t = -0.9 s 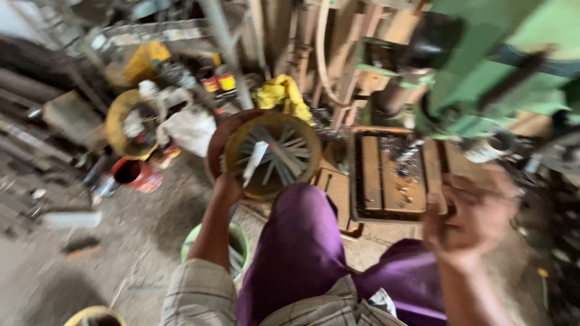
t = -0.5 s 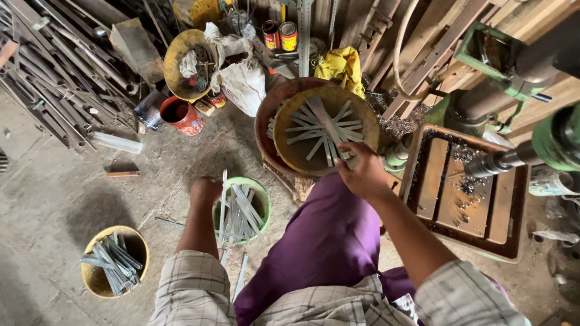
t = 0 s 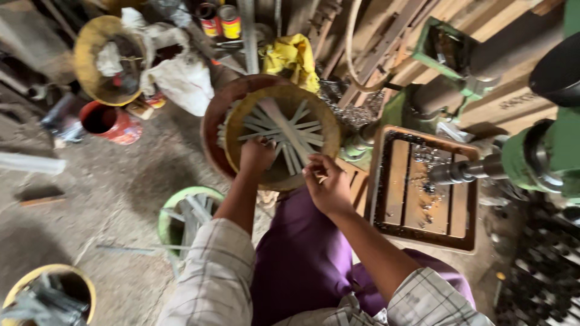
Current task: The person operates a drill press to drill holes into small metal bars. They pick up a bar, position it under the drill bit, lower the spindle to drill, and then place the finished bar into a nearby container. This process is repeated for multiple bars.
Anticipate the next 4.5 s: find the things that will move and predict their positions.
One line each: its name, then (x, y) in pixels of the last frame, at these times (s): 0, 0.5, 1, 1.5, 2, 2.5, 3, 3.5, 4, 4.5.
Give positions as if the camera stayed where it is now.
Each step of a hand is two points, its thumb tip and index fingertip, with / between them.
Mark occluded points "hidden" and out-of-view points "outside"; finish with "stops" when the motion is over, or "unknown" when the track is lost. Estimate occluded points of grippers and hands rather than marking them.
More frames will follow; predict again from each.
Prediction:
flat grey metal bar: (286, 129) (277, 125) (248, 131) (289, 130) (374, 175) (373, 184) stops
left hand: (271, 141)/(262, 141) (293, 149)/(278, 135) (263, 161)/(262, 157) (283, 137)/(288, 138) (363, 176)/(365, 168) (365, 185)/(371, 177) (368, 187)/(372, 179) stops
right hand: (306, 170)/(310, 156) (308, 169)/(312, 158) (311, 172)/(314, 162) (341, 202)/(343, 194) outside outside outside outside outside outside

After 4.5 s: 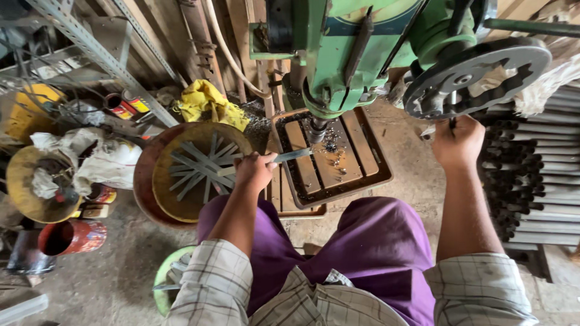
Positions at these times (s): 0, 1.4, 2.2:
drill press feed handle with black wheel: (460, 91) (461, 92) (475, 89)
right hand: (438, 111)/(445, 129) (440, 118)/(444, 132) (470, 125)/(479, 146)

